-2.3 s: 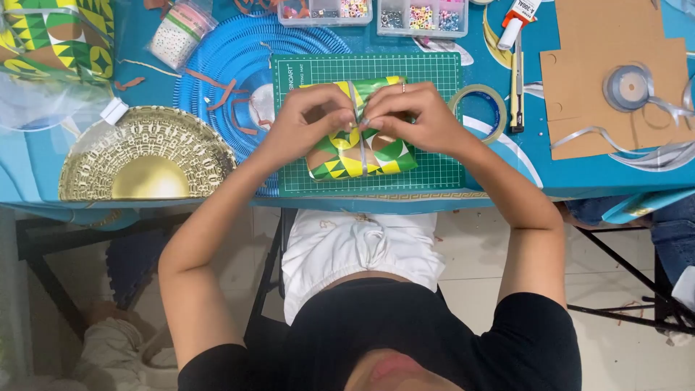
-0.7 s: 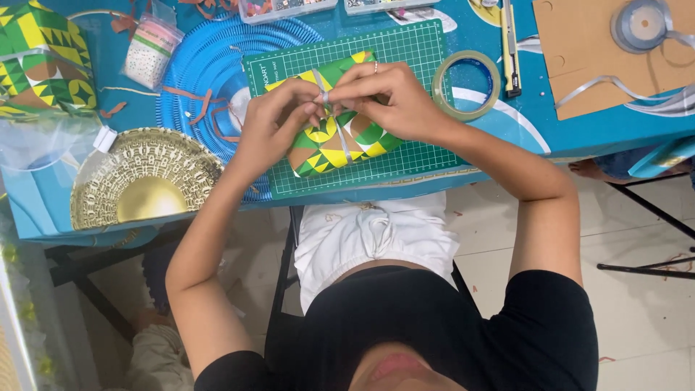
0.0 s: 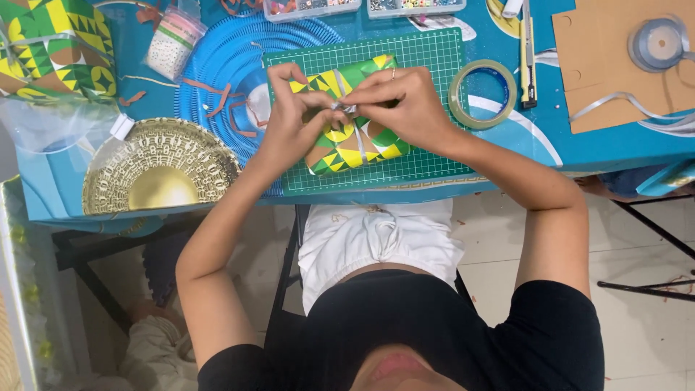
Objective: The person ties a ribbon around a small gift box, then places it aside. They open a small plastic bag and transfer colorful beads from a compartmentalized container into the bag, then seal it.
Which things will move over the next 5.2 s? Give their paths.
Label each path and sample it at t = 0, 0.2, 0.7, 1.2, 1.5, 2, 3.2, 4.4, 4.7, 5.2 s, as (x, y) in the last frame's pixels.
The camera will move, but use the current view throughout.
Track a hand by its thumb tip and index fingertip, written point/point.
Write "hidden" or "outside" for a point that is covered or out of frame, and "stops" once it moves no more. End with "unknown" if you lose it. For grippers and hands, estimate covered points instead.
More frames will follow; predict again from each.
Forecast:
silver gift ribbon: (345, 109) (344, 107) (347, 108) (346, 104) (347, 101) (345, 103) (353, 113) (357, 130) (351, 131) (351, 131)
left hand: (337, 108)/(306, 91) (342, 105)/(306, 89) (339, 104)/(314, 79) (325, 81)/(341, 85) (342, 102)/(346, 86) (340, 102)/(333, 76) (309, 111)/(298, 109) (341, 156)/(336, 130) (302, 155)/(278, 120) (277, 164)/(257, 113)
right hand: (354, 102)/(343, 100) (349, 112)/(338, 100) (352, 106)/(346, 105) (357, 107)/(353, 103) (353, 110)/(350, 105) (358, 111)/(352, 109) (388, 108)/(394, 120) (377, 142)/(376, 139) (418, 144)/(422, 69) (421, 139)/(436, 68)

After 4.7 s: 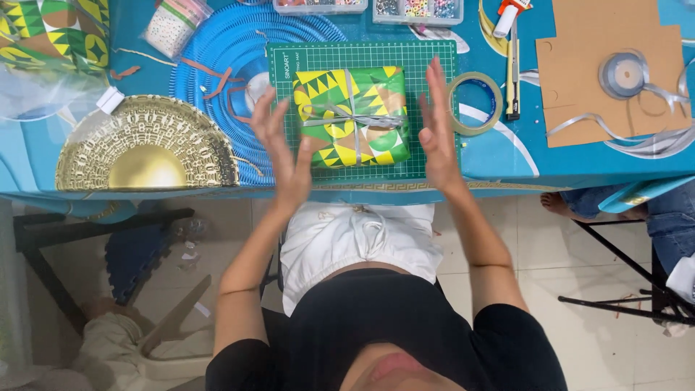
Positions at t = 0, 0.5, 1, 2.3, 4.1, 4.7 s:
green and yellow wrapped gift box: (352, 117) (352, 117) (350, 118) (358, 129) hidden outside
left hand: (306, 137)/(287, 100) (284, 141)/(265, 92) (294, 106)/(319, 67) (348, 175)/(300, 123) unknown
right hand: (422, 133)/(428, 66) (423, 131)/(441, 65) (401, 101)/(371, 68) (387, 168)/(410, 111) (382, 175)/(379, 123) (379, 173)/(375, 130)

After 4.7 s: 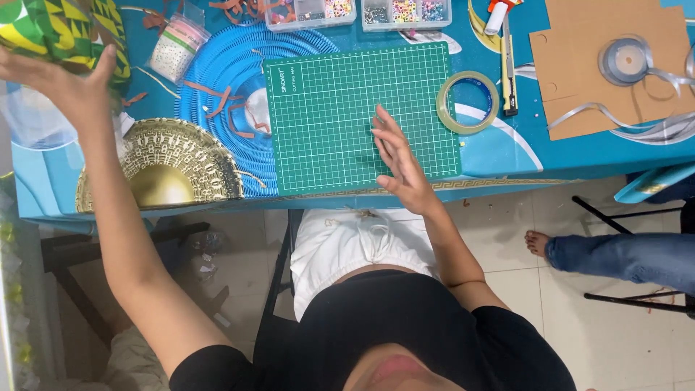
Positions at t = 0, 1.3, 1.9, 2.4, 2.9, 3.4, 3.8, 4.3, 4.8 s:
green and yellow wrapped gift box: (46, 24) (65, 3) stops
packet of white and pink beads: (177, 48) (181, 39) (198, 45) (250, 49) (262, 52) (279, 71) (280, 73) (274, 70) (226, 53)
left hand: (112, 39)/outside (198, 50)/(167, 27) (218, 60)/(187, 21) (283, 67)/(246, 30) (293, 72)/(261, 25) (305, 82)/(285, 48) (304, 78)/(285, 50) (305, 79)/(275, 44) (252, 66)/(210, 5)
right hand: (377, 176)/(371, 134) (366, 174)/(355, 170) (364, 173)/(354, 173) (304, 72)/(311, 68) (345, 76)/(344, 78) (301, 75)/(294, 72) (299, 77)/(297, 76) (350, 77)/(348, 87) (360, 84)/(357, 87)

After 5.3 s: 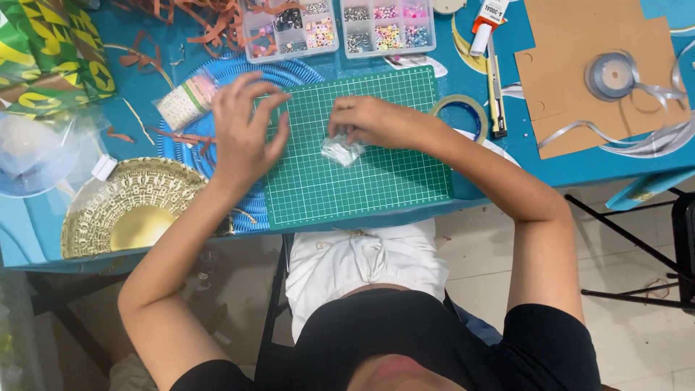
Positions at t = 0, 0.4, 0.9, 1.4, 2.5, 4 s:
single small clear plastic bag: hidden (340, 117) (341, 135) (337, 138) (335, 129) (339, 135)
left hand: (283, 108)/(284, 93) (336, 123)/(326, 104) (343, 166)/(342, 116) (341, 156)/(338, 125) (309, 117)/(297, 100) (340, 141)/(337, 118)
right hand: (347, 140)/(332, 136) (344, 111)/(338, 98) (339, 132)/(343, 106) (343, 131)/(340, 133) (342, 123)/(343, 120) (339, 135)/(343, 134)

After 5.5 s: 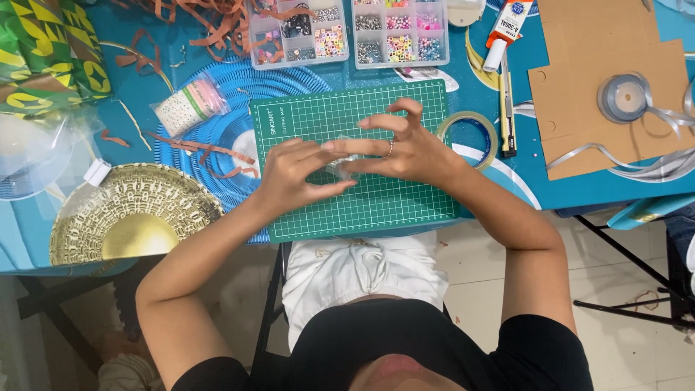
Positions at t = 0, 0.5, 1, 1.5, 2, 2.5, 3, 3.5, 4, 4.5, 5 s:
single small clear plastic bag: (342, 161) (339, 163) (335, 165) (342, 160) (341, 174) (343, 172) (350, 186) (352, 192) (358, 197) (349, 192) (348, 184)
left hand: (350, 180)/(343, 158) (351, 185)/(349, 155) (347, 178)/(346, 158) (348, 178)/(345, 154) (347, 184)/(347, 161) (344, 176)/(343, 161) (351, 200)/(349, 191) (350, 201)/(347, 194) (351, 202)/(343, 192) (347, 190)/(335, 180) (348, 199)/(336, 190)
right hand: (339, 159)/(341, 163) (342, 164)/(342, 167) (343, 158)/(334, 163) (342, 154)/(349, 158) (350, 164)/(343, 173) (350, 165)/(336, 171) (350, 185)/(351, 179) (351, 187)/(350, 187) (349, 189)/(350, 189) (349, 190)/(356, 183) (346, 199)/(349, 192)

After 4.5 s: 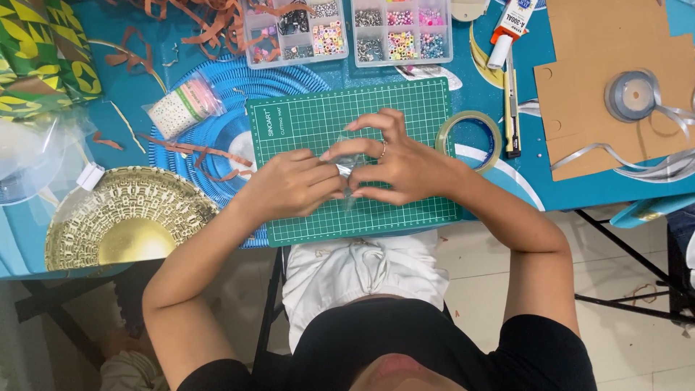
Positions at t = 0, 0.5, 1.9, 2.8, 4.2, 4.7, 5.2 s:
single small clear plastic bag: (350, 197) (349, 189) (346, 188) (346, 165) (341, 122) (344, 127) (345, 128)
left hand: (347, 196)/(335, 185) (349, 205)/(336, 195) (351, 205)/(354, 176) (350, 191)/(348, 153) (351, 139)/(343, 106) (353, 142)/(349, 111) (355, 143)/(351, 112)
right hand: (349, 195)/(357, 187) (347, 204)/(350, 198) (353, 191)/(352, 196) (414, 44)/(415, 42) (349, 99)/(343, 92) (411, 37)/(414, 44) (407, 40)/(415, 56)

